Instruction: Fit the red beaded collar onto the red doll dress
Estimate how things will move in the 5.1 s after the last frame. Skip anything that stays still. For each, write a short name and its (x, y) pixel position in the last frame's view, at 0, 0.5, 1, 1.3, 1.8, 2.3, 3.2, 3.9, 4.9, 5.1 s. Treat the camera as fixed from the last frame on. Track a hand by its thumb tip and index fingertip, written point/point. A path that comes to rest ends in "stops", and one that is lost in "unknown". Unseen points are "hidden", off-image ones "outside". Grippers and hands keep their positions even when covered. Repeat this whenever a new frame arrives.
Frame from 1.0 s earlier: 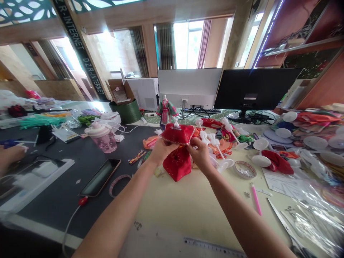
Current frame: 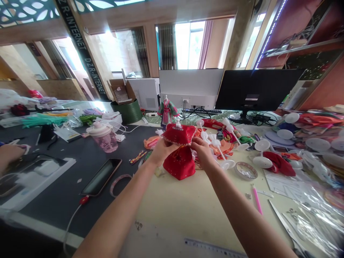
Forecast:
left hand: (183, 144)/(183, 138) (174, 145)/(175, 139) (172, 146)/(174, 139) (171, 148)/(173, 142) (172, 143)/(174, 142) (173, 142)/(173, 139) (169, 143)/(170, 142) (171, 144)/(174, 139) (172, 147)/(174, 149) (172, 146)/(174, 148)
right hand: (189, 142)/(186, 141) (189, 149)/(186, 148) (187, 148)/(185, 149) (187, 148)/(185, 150) (188, 148)/(188, 150) (188, 145)/(187, 147) (188, 148)/(188, 148) (185, 154)/(186, 151) (185, 151)/(184, 154) (185, 153)/(184, 154)

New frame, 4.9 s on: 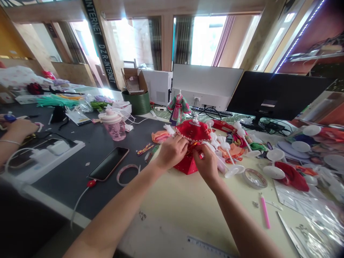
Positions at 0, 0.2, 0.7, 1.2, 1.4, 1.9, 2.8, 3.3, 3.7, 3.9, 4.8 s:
left hand: (184, 143)/(186, 146) (185, 142)/(187, 145) (181, 141)/(183, 142) (183, 144)/(183, 145) (181, 144)/(181, 144) (180, 144)/(180, 141) (184, 144)/(187, 141) (185, 141)/(186, 138) (187, 140)/(189, 141) (194, 142)/(192, 137) (193, 140)/(192, 137)
right hand: (197, 150)/(196, 152) (197, 151)/(195, 153) (198, 151)/(196, 153) (196, 149)/(196, 151) (198, 149)/(197, 151) (201, 149)/(198, 148) (200, 146)/(197, 142) (202, 145)/(200, 143) (202, 145)/(198, 142) (202, 146)/(197, 141) (200, 148)/(194, 143)

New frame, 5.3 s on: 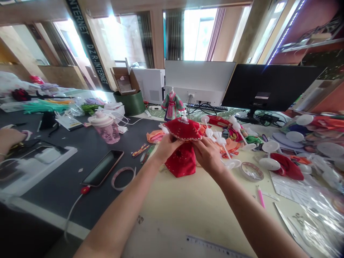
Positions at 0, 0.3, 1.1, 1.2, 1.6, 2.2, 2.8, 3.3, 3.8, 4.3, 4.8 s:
left hand: (187, 139)/(186, 135) (187, 139)/(187, 136) (187, 139)/(186, 136) (183, 137)/(185, 135) (175, 142)/(176, 143) (170, 144)/(171, 143) (178, 148)/(180, 146) (176, 148)/(180, 149) (179, 149)/(181, 146) (179, 149)/(184, 147) (175, 150)/(182, 148)
right hand: (195, 143)/(190, 140) (194, 142)/(192, 142) (195, 143)/(191, 142) (196, 144)/(191, 142) (194, 147)/(192, 147) (195, 149)/(193, 148) (191, 153)/(187, 149) (186, 144)/(186, 146) (189, 148)/(187, 150) (189, 151)/(188, 149) (189, 152)/(187, 149)

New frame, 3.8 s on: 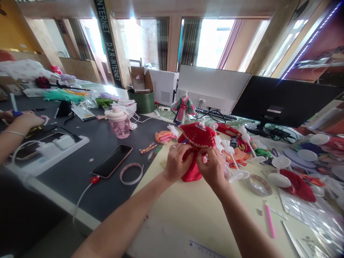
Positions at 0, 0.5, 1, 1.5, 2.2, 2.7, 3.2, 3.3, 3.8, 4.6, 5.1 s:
left hand: (191, 152)/(194, 150) (191, 151)/(197, 150) (188, 152)/(195, 151) (188, 152)/(195, 151) (185, 147)/(186, 146) (190, 149)/(189, 141) (196, 152)/(196, 145) (196, 152)/(196, 145) (196, 153)/(195, 144) (189, 149)/(189, 142) (189, 149)/(189, 150)
right hand: (202, 152)/(200, 154) (202, 156)/(201, 154) (201, 157)/(200, 153) (200, 156)/(199, 157) (205, 160)/(205, 156) (196, 151)/(195, 149) (201, 151)/(198, 151) (202, 152)/(199, 151) (207, 151)/(204, 152) (211, 152)/(205, 149) (205, 149)/(202, 146)

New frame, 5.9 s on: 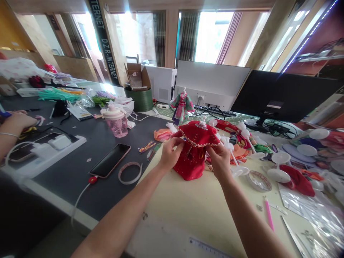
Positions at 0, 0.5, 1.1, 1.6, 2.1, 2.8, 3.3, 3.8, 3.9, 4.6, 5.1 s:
left hand: (184, 143)/(185, 143) (183, 141)/(185, 140) (187, 141)/(187, 141) (189, 143)/(189, 140) (189, 141)/(191, 138) (185, 148)/(185, 145) (184, 147)/(181, 146) (185, 148)/(184, 147) (184, 148)/(183, 147) (184, 146)/(183, 144) (187, 143)/(185, 143)
right hand: (205, 145)/(203, 143) (206, 144)/(203, 143) (203, 143)/(201, 142) (201, 145)/(200, 145) (200, 145)/(198, 142) (205, 147)/(202, 143) (205, 147)/(205, 141) (205, 151)/(202, 150) (206, 151)/(203, 149) (205, 148)/(203, 144) (204, 145)/(202, 143)

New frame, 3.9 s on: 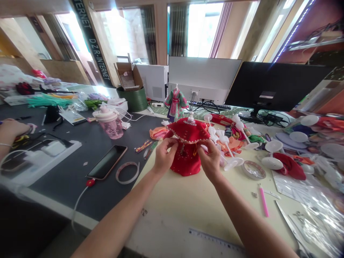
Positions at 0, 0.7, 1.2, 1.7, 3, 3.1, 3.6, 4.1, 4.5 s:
left hand: (178, 144)/(177, 143) (178, 142)/(177, 140) (180, 139)/(179, 139) (182, 141)/(181, 140) (174, 131)/(173, 131) (173, 131)/(172, 132) (168, 134)/(172, 130) (154, 135)/(156, 134) (164, 148)/(166, 147)
right hand: (199, 145)/(196, 144) (197, 142)/(196, 138) (197, 140)/(195, 138) (196, 141)/(194, 136) (211, 134)/(205, 128) (212, 134)/(206, 126) (211, 136)/(207, 131) (207, 155)/(207, 152) (201, 160)/(201, 158)

